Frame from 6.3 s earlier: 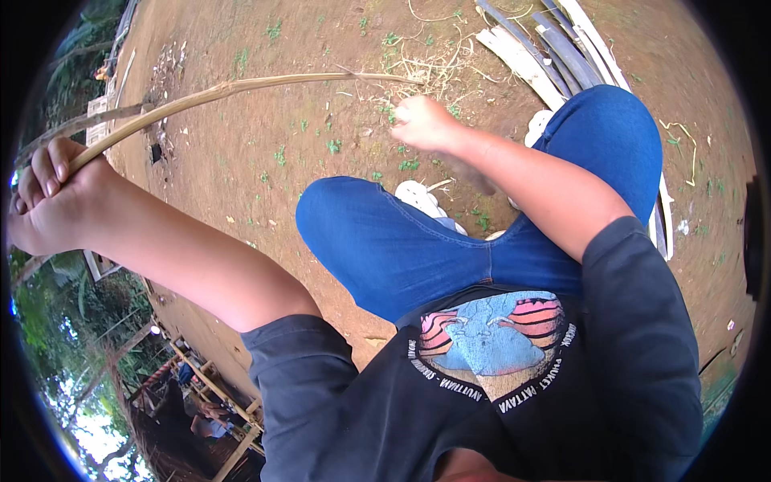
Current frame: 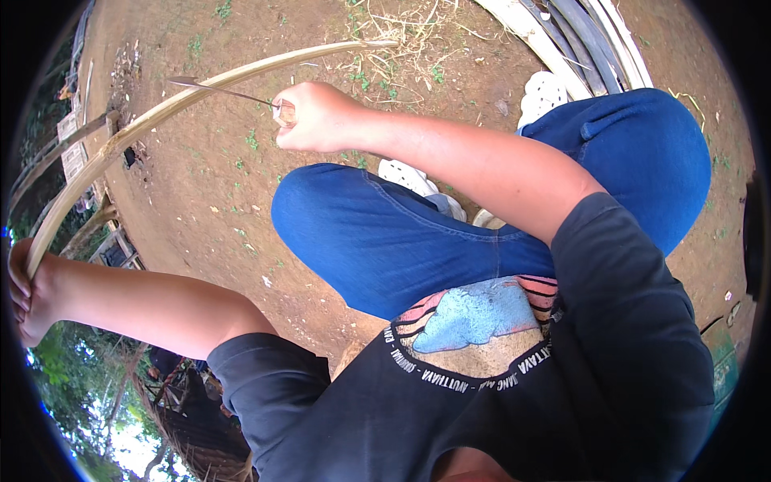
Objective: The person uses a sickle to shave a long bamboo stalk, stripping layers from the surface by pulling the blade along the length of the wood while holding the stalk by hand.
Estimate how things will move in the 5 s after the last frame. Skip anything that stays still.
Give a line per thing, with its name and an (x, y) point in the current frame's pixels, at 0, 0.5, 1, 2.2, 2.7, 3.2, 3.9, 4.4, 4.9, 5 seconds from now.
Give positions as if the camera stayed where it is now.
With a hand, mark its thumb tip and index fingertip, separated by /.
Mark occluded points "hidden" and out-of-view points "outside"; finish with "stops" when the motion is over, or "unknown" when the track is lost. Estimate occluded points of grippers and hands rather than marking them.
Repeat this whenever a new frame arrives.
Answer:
long pale bamboo strip: hidden hidden (132, 131) hidden hidden (153, 125) (146, 132) stops
sickle with wooden handle: (235, 94) (286, 80) (248, 94) (300, 74) (340, 62) (387, 57) (265, 105) (286, 93) (275, 81) (282, 80)
right hand: (288, 133)/(298, 122) (313, 122)/(317, 115) (279, 135)/(287, 124) (330, 113)/(335, 107) (354, 102)/(360, 93) (402, 91)/(406, 84) (287, 144)/(290, 131) (301, 134)/(308, 122) (316, 133)/(323, 120) (319, 121)/(330, 119)

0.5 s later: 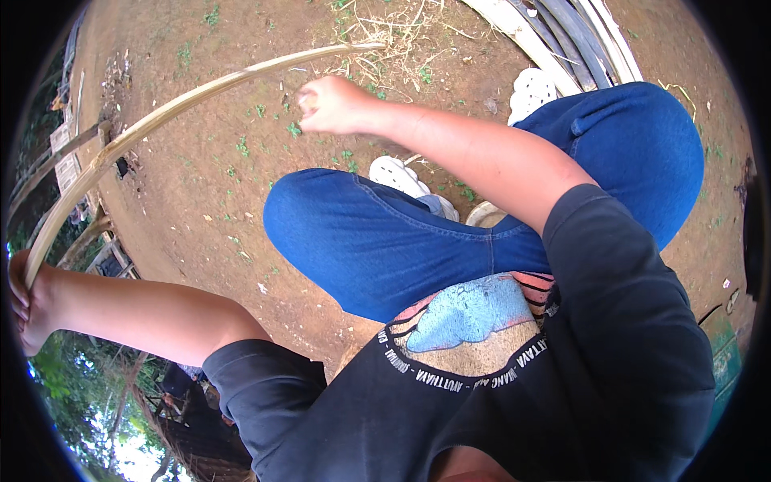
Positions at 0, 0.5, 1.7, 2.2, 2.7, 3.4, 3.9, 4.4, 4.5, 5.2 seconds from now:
long pale bamboo strip: hidden (121, 137) hidden hidden (142, 130) (136, 138) (132, 139) (135, 136) (136, 139) (138, 144)
sickle with wooden handle: (275, 82) (237, 97) (289, 76) (329, 63) (376, 58) (254, 108) (275, 95) (264, 83) (271, 82) (267, 101)
right hand: (303, 124)/(307, 117) (269, 138)/(277, 126) (320, 114)/(325, 109) (344, 103)/(350, 94) (392, 91)/(396, 84) (277, 146)/(280, 134) (291, 136)/(298, 124) (306, 135)/(312, 122) (309, 123)/(319, 120) (301, 136)/(308, 126)

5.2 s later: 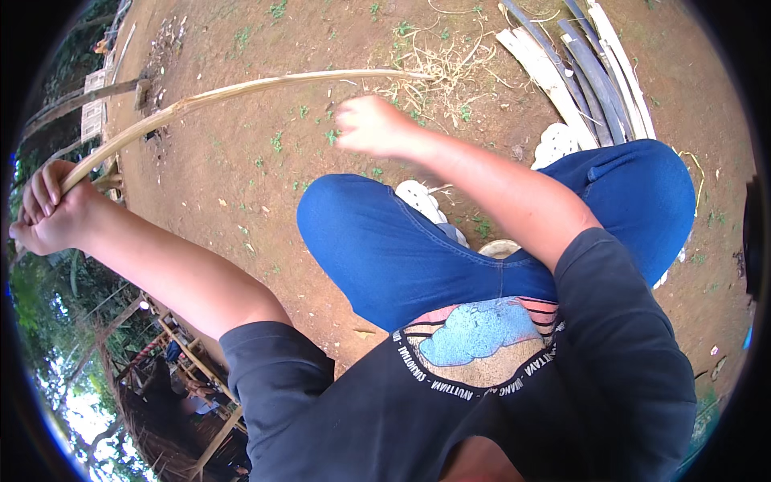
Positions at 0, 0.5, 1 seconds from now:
right hand: (351, 138)/(358, 132) (362, 132)/(370, 127) (366, 130)/(372, 128)

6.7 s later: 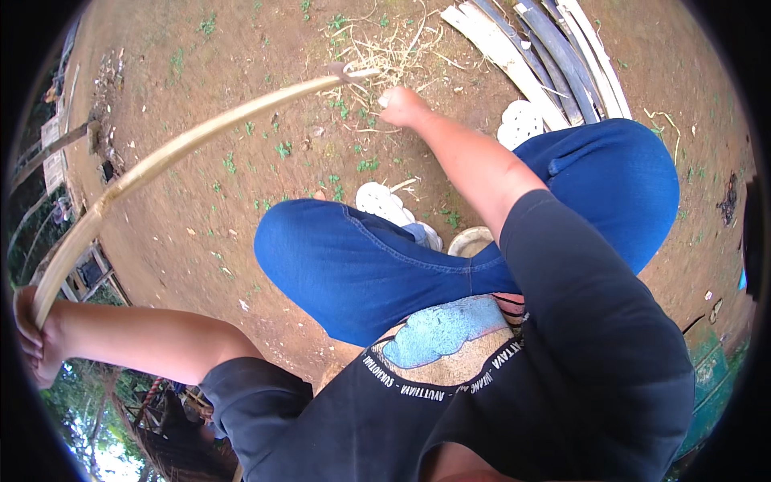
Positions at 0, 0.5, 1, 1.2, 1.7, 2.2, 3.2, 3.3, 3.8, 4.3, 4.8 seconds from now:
long pale bamboo strip: hidden hidden (151, 181) (155, 189) (124, 237) (127, 253) (187, 263) (193, 268) (190, 272) (183, 289) (184, 264)
sickle with wooden handle: (361, 84) (357, 90) (309, 105) (296, 109) outside (253, 27) (269, 199) (241, 254) (226, 343) (242, 246) (213, 316)
right hand: (380, 117)/(381, 113) (371, 121)/(373, 116) (339, 130)/(344, 127) (331, 128)/(335, 125) (300, 34)/(337, 30) (292, 51)/(315, 88) (324, 238)/(334, 227) (317, 270)/(328, 258) (306, 319)/(317, 301) (322, 280)/(329, 268) (306, 316)/(312, 298)

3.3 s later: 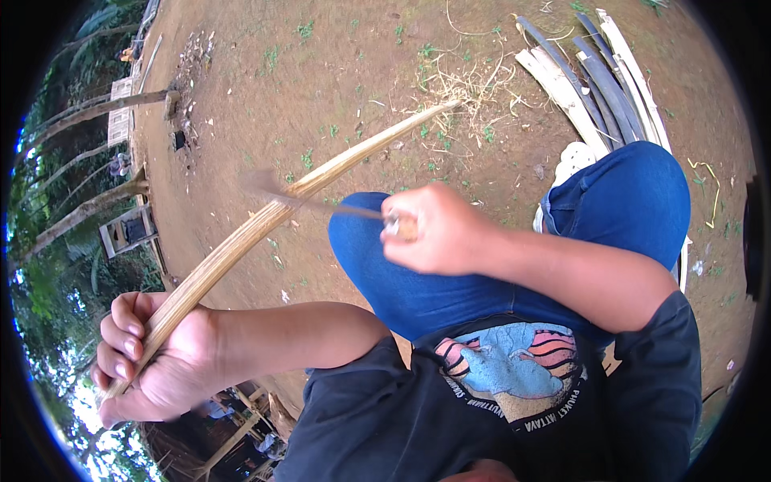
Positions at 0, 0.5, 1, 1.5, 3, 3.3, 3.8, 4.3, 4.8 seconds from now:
long pale bamboo strip: (293, 196) (291, 197) (284, 204) (286, 190) (285, 189) (284, 197) (277, 197) (277, 189) (279, 205)
sickle with wooden handle: (331, 207) (295, 275) (339, 196) (294, 245) (338, 194) (337, 199) (374, 163) (342, 187) (416, 146)
left hand: (106, 430)/(107, 377) (107, 435)/(104, 384) (109, 437)/(103, 382) (97, 426)/(97, 374) (99, 417)/(100, 365) (107, 419)/(110, 371) (103, 415)/(105, 361) (99, 405)/(106, 361) (113, 406)/(122, 373)
right hand: (396, 237)/(407, 231) (380, 269)/(394, 257) (402, 242)/(409, 235) (382, 266)/(389, 254) (407, 218)/(412, 211) (408, 224)/(415, 218) (422, 200)/(427, 198) (418, 210)/(425, 206) (439, 190)/(448, 189)

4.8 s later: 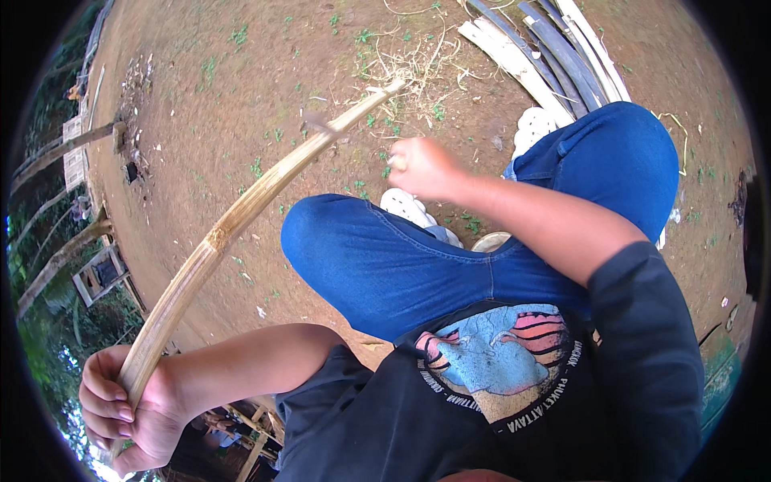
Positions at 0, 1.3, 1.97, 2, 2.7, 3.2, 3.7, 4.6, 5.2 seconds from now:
long pale bamboo strip: (222, 235) (203, 213) (189, 196) (189, 196) (194, 201) (188, 193) (189, 190) (170, 197) (165, 179)
sickle with wooden handle: (355, 142) (293, 195) (295, 170) (333, 144) (354, 134) (276, 184) (347, 120) (262, 177) (323, 112)
right hand: (387, 185)/(396, 182) (371, 212)/(378, 204) (360, 198)/(368, 190) (368, 186)/(376, 179) (379, 181)/(387, 174) (356, 200)/(357, 190) (382, 162)/(388, 154) (310, 204)/(325, 199) (356, 154)/(362, 148)

